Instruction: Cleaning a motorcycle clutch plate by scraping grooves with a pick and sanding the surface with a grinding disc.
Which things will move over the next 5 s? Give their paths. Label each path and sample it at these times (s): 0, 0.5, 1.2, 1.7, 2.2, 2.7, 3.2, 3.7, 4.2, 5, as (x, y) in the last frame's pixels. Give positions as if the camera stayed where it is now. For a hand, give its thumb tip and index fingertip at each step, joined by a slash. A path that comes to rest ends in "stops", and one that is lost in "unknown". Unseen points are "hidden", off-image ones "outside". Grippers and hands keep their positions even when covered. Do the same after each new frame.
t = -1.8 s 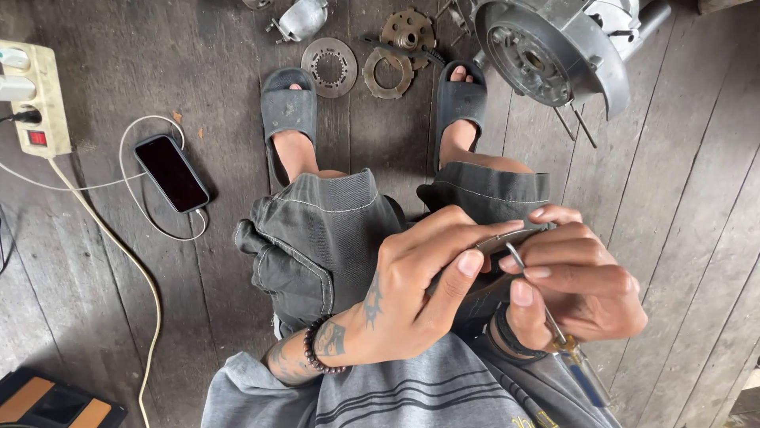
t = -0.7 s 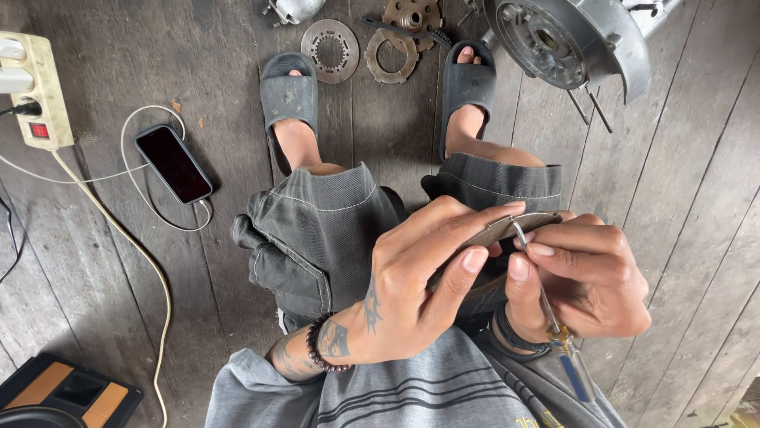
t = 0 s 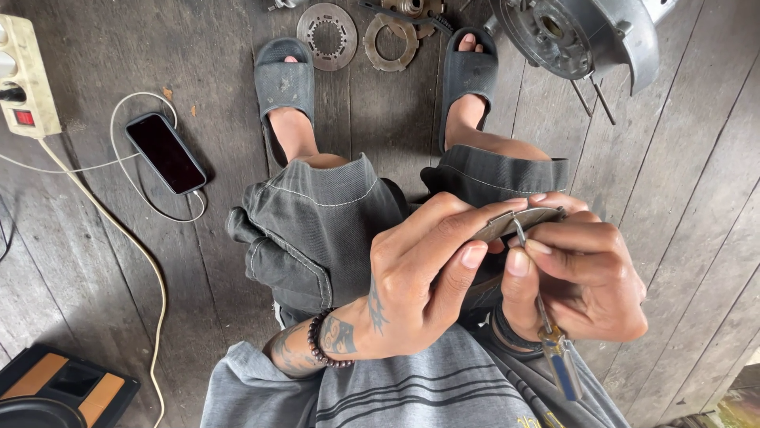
small screwdriver with blue and clear handle: (549, 327) (548, 335) (548, 334) (547, 330) (551, 326) (552, 335) (542, 332) (547, 326) (560, 329) (549, 344)
right hand: (518, 251)/(544, 265) (519, 259)/(536, 263) (521, 257)/(537, 260) (524, 253)/(540, 262) (526, 248)/(549, 250) (524, 254)/(540, 261) (523, 256)/(538, 262) (528, 245)/(541, 253) (542, 242)/(543, 253) (524, 250)/(528, 270)

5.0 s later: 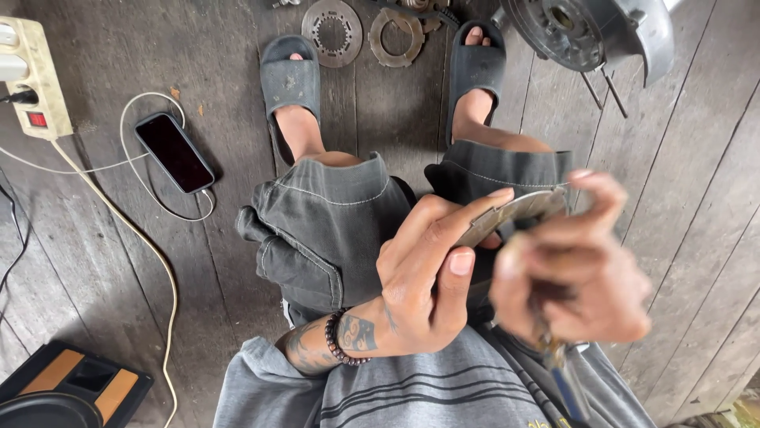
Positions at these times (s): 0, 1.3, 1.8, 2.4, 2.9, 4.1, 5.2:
ring-shaped clutch friction plate: (502, 231) (485, 237) (473, 244) (469, 244) (457, 252) (462, 246) (459, 243)
small screwdriver with blue and clear handle: (547, 339) (560, 313) (539, 322) (529, 324) (534, 317) (534, 322) (522, 340)
left hand: (473, 244)/(497, 197) (435, 251)/(526, 176) (421, 251)/(512, 170) (411, 252)/(503, 172) (424, 265)/(512, 186) (410, 270)/(505, 175) (410, 271)/(496, 175)
right hand: (520, 243)/(525, 264) (526, 240)/(544, 248) (494, 256)/(507, 261) (489, 259)/(504, 267) (504, 245)/(516, 246) (495, 258)/(517, 262) (456, 276)/(479, 292)

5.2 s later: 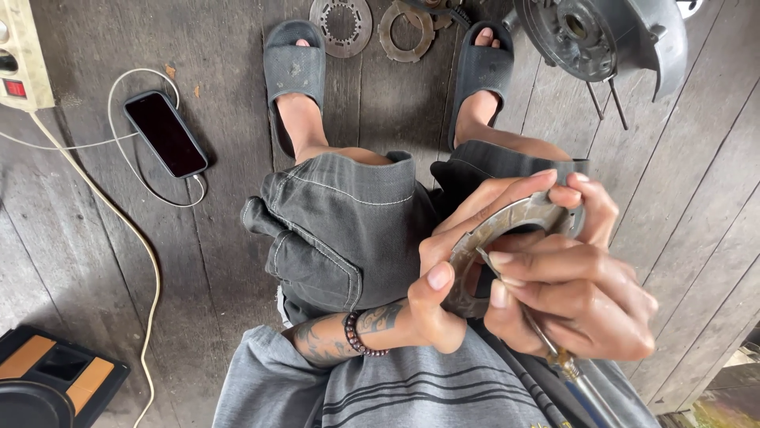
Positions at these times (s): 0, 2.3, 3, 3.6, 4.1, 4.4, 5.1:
ring-shaped clutch friction plate: (508, 252) (441, 196) (445, 183) (462, 199) (426, 193) (405, 217) (390, 223)
left hand: (457, 277)/(549, 185) (428, 151)/(457, 141) (431, 159)/(451, 126) (450, 194)/(468, 141) (332, 178)/(469, 69) (300, 225)/(425, 58) (294, 230)/(424, 117)

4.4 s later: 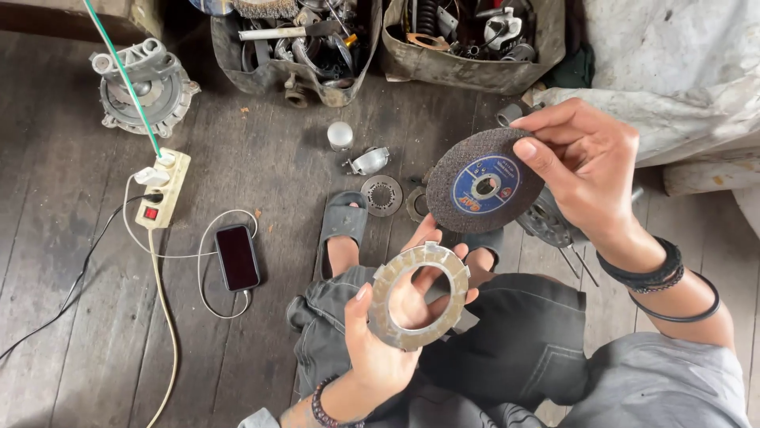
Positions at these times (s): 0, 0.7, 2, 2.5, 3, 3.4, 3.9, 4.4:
ring-shaped clutch friction plate: (418, 297) (408, 304) (408, 311) (414, 329) (424, 325) (427, 318) (396, 273) (399, 274)
grinding disc with blue label: (486, 183) (468, 249) (460, 232) (455, 249) (488, 263) (508, 258) (475, 291) (495, 287)
left hand: (367, 287)/(428, 225) (352, 303)/(428, 249) (354, 289)/(444, 249) (382, 334)/(446, 269) (387, 311)/(461, 270) (393, 305)/(455, 266) (344, 278)/(373, 190) (360, 292)/(372, 227)
right hand: (520, 147)/(524, 128) (519, 286)/(515, 301) (518, 255)/(504, 275) (502, 258)/(487, 171) (560, 199)/(505, 200) (545, 228)/(510, 216) (505, 350)/(473, 296) (488, 349)/(482, 305)

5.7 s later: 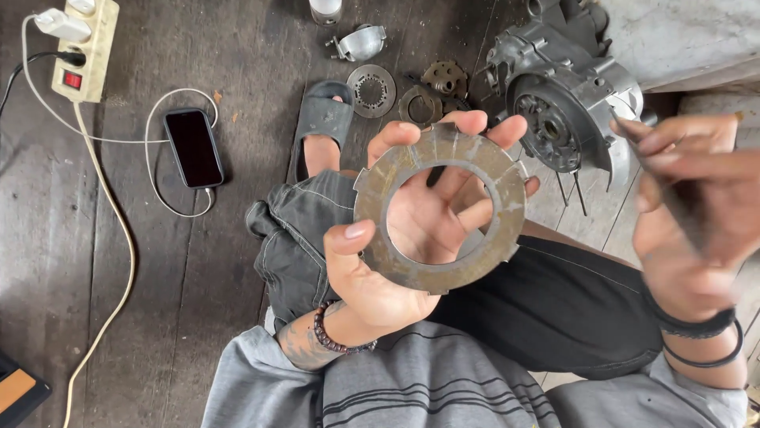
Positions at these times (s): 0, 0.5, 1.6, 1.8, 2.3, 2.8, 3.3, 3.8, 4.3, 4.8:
ring-shaped clutch friction plate: (441, 212) (430, 201) (504, 180) (470, 172) (463, 164) (470, 163) (467, 162) (465, 167) (464, 162) (462, 162)
grinding disc with blue label: (667, 190) (530, 227) (602, 225) (584, 213) (553, 229) (540, 244) (566, 211) (532, 259) (548, 243) (557, 236)
left hand: (371, 230)/(405, 135) (354, 219)/(400, 111) (457, 123)/(514, 63) (412, 131)/(458, 74) (411, 133)/(450, 79) (416, 134)/(447, 86) (411, 144)/(435, 86) (409, 147)/(436, 93) (397, 150)/(426, 86) (389, 153)/(421, 87)
right hand: (721, 273)/(668, 159) (481, 296)/(494, 215) (530, 278)/(553, 221) (519, 267)/(536, 210) (495, 289)/(503, 229) (492, 315)/(492, 246) (498, 274)/(521, 203) (482, 323)/(484, 257) (496, 291)/(506, 239) (495, 294)/(511, 238)

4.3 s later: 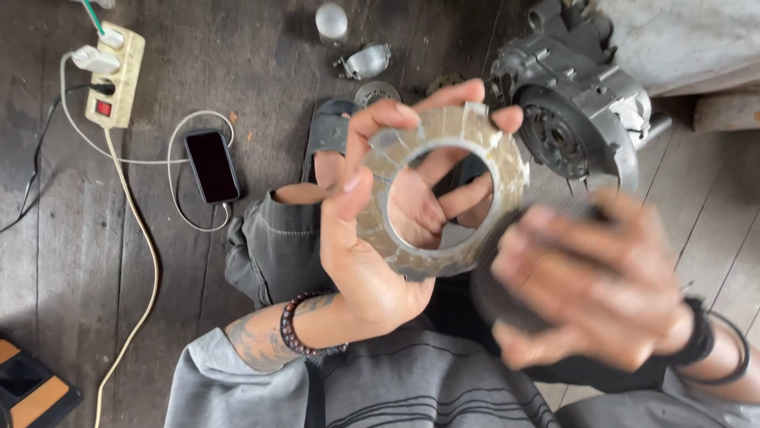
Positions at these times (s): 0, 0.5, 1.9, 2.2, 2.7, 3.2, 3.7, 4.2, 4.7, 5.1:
ring-shaped clutch friction plate: (441, 194) (437, 194) (450, 207) (438, 188) (438, 186) (436, 184) (431, 182) (438, 186) stops
grinding disc with blue label: (543, 266) (552, 260) (593, 258) (512, 281) (532, 240) (516, 273) (571, 222) (520, 277) (553, 234) (529, 262)
left hand: (374, 184)/(404, 122) (366, 187)/(398, 124) (363, 207)/(417, 148) (370, 190)/(399, 128) (376, 186)/(399, 122) (372, 184)/(398, 121) (361, 182)/(386, 115) (379, 178)/(405, 119) (370, 180)/(395, 116) (365, 175)/(402, 118)
right hand: (492, 314)/(500, 262) (491, 317)/(506, 261) (525, 314)/(536, 270) (471, 335)/(457, 294) (474, 295)/(477, 246) (469, 327)/(463, 282) (504, 274)/(518, 219) (473, 331)/(466, 282) (490, 290)/(491, 237) (476, 313)/(474, 269)

